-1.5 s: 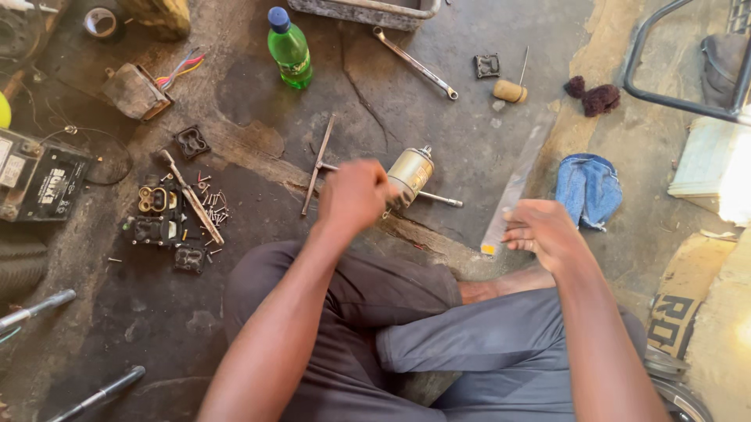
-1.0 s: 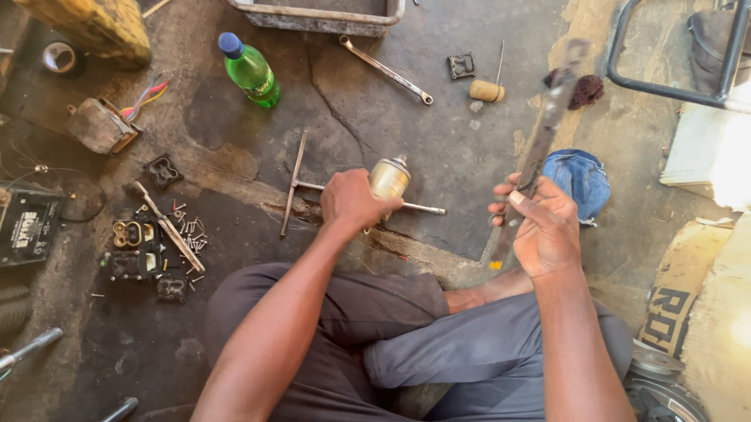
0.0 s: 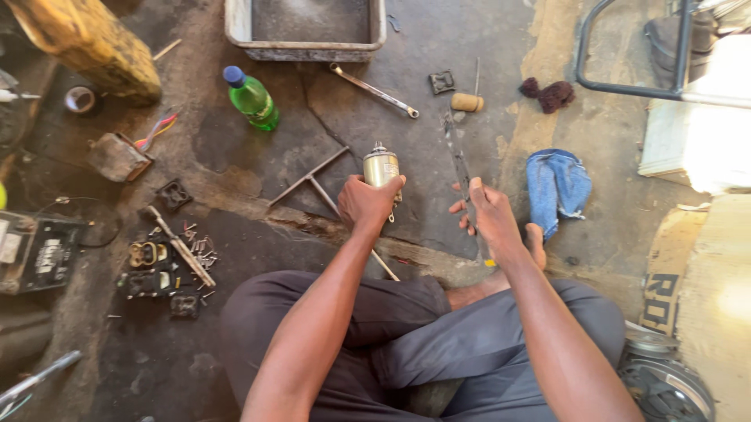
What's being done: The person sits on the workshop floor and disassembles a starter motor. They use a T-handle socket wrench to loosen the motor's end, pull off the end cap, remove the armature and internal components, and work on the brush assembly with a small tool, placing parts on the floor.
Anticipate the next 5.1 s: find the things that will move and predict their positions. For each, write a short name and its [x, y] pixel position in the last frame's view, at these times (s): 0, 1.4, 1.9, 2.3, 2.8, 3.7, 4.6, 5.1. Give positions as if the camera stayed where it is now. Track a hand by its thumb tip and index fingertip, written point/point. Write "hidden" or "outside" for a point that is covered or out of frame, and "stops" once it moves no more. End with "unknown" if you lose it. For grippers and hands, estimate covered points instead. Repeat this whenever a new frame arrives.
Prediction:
brass and silver starter motor: [381, 176] [419, 176] [419, 174] [425, 170] [418, 161] [416, 150] [413, 127] [411, 128]
hacksaw blade with yellow tip: [467, 190] [504, 165] [504, 170] [484, 180] [469, 205] [448, 210] [444, 198] hidden
left hand: [404, 181]/[367, 182] [438, 211]/[411, 144] [422, 207]/[402, 144] [433, 202]/[407, 143] [426, 191]/[398, 136] [421, 183]/[402, 120] [423, 154]/[394, 96] [423, 158]/[392, 100]
right hand: [471, 185]/[455, 191] [496, 177]/[531, 138] [493, 172]/[502, 159] [474, 171]/[485, 161] [456, 179]/[468, 142] [435, 186]/[437, 148] [431, 182]/[426, 142] [426, 185]/[420, 147]

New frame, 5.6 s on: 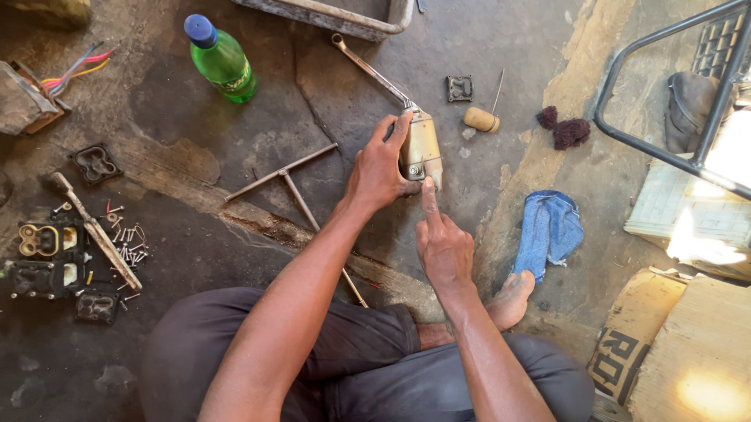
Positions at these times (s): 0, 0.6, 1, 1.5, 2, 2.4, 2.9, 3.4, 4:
left hand: [426, 188]/[408, 110] [427, 188]/[408, 112] [419, 196]/[411, 114] [419, 193]/[413, 114] [422, 193]/[413, 115] [418, 193]/[413, 114] stops

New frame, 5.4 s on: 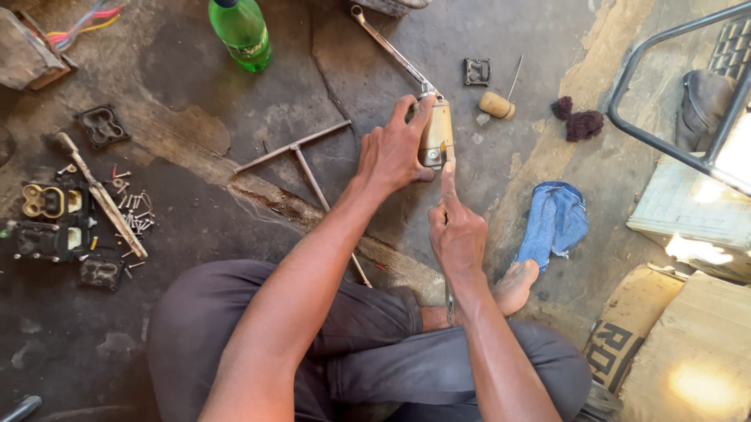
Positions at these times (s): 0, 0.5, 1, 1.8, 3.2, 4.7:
hacksaw blade with yellow tip: [447, 232] [446, 232] [447, 232] [485, 207] [456, 200] [456, 200]
blue denim rag: [554, 222] [554, 222] [554, 222] [554, 222] [440, 170] [542, 210]
left hand: [432, 177]/[430, 96] [432, 176]/[430, 96] [428, 176]/[430, 96] [425, 178]/[426, 95] [419, 178]/[432, 91] [526, 211]/[526, 155]
right hand: [439, 205]/[449, 162] [440, 204]/[452, 160] [440, 204]/[450, 160] [485, 183]/[522, 148] [450, 161]/[437, 132] [549, 199]/[543, 166]

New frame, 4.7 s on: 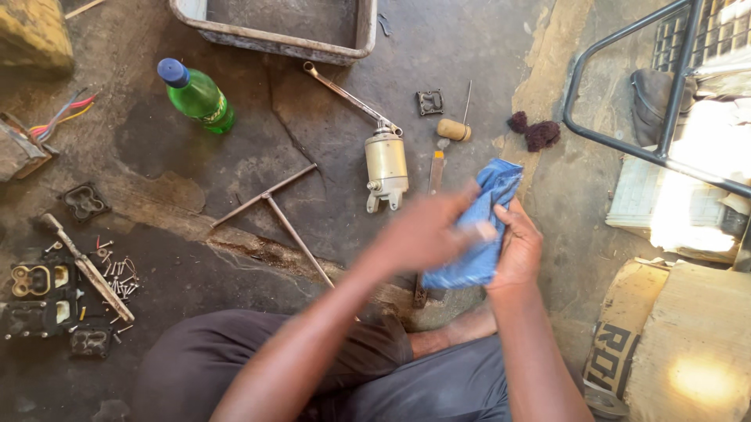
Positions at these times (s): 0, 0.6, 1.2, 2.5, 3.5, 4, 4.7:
brass and silver starter motor: [386, 168] [386, 168] [376, 160] [343, 288] [407, 292] [410, 292] [421, 292]
T-handle socket wrench: [305, 250] [305, 250] [305, 250] [297, 225] [654, 381] [582, 349] [561, 282]
blue denim rag: [481, 229] [511, 222] [517, 212] [526, 233] stops
left hand: [475, 229]/[467, 177] [479, 249]/[488, 235] [408, 170]/[348, 137] [361, 326]/[330, 251] [422, 328]/[415, 268] [420, 330]/[418, 273] [426, 318]/[433, 271]
right hand: [500, 214]/[491, 183] [529, 210]/[534, 187] [541, 207]/[571, 199] [342, 277]/[343, 264] outside [726, 405]/[704, 391] outside/[673, 241]

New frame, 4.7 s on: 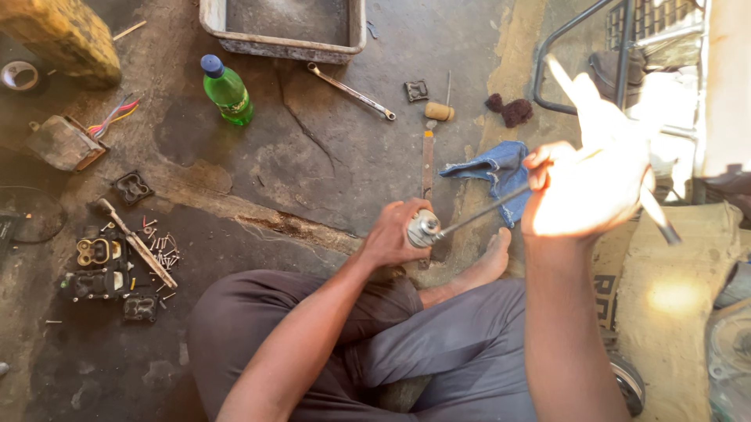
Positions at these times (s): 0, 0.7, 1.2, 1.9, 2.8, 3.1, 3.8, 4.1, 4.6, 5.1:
brass and silver starter motor: [422, 230] [426, 225] [425, 222] [421, 209] [427, 207] [428, 208] [431, 210] [432, 207] [429, 207] [428, 212]
T-handle socket wrench: [528, 188] [535, 205] [533, 184] [528, 157] [550, 155] [551, 157] [565, 166] [564, 174] [562, 178] [568, 183]
left hand: [428, 251]/[431, 209] [431, 246]/[434, 208] [431, 243]/[434, 205] [432, 239]/[425, 188] [423, 238]/[432, 182] [422, 237]/[434, 182] [423, 238]/[440, 175] [424, 234]/[438, 171] [424, 235]/[434, 169] [424, 237]/[430, 192]
right hand: [650, 145]/[595, 130] [651, 157]/[628, 181] [619, 159]/[628, 127] [593, 119]/[581, 98] [645, 143]/[614, 116] [649, 130]/[624, 103] [656, 146]/[621, 139] [632, 151]/[609, 127] [632, 142]/[627, 111] [670, 138]/[626, 163]

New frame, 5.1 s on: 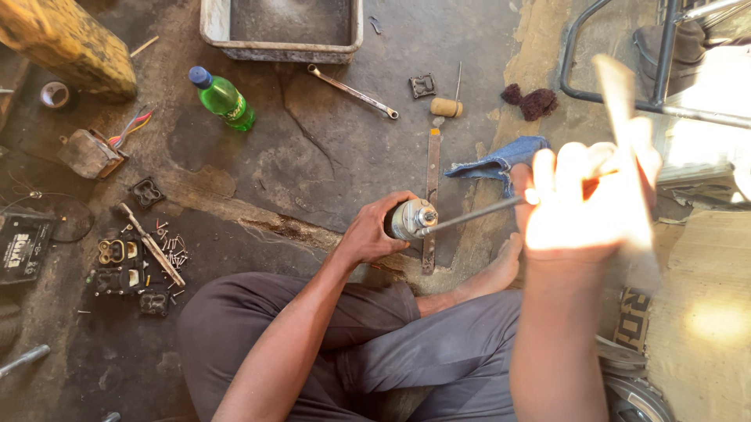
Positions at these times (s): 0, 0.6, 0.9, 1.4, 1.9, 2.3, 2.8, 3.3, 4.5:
T-handle socket wrench: [528, 198] [512, 182] [514, 169] [514, 172] [473, 172] [498, 175] [494, 167] [503, 180] [488, 171]
right hand: [660, 142]/[600, 174] [622, 110]/[563, 157] [588, 144]/[582, 100] [580, 139]/[564, 83] [532, 126]/[544, 82] [513, 116]/[600, 97] [586, 91]/[530, 95] [598, 72]/[544, 124] [554, 160]/[536, 105]

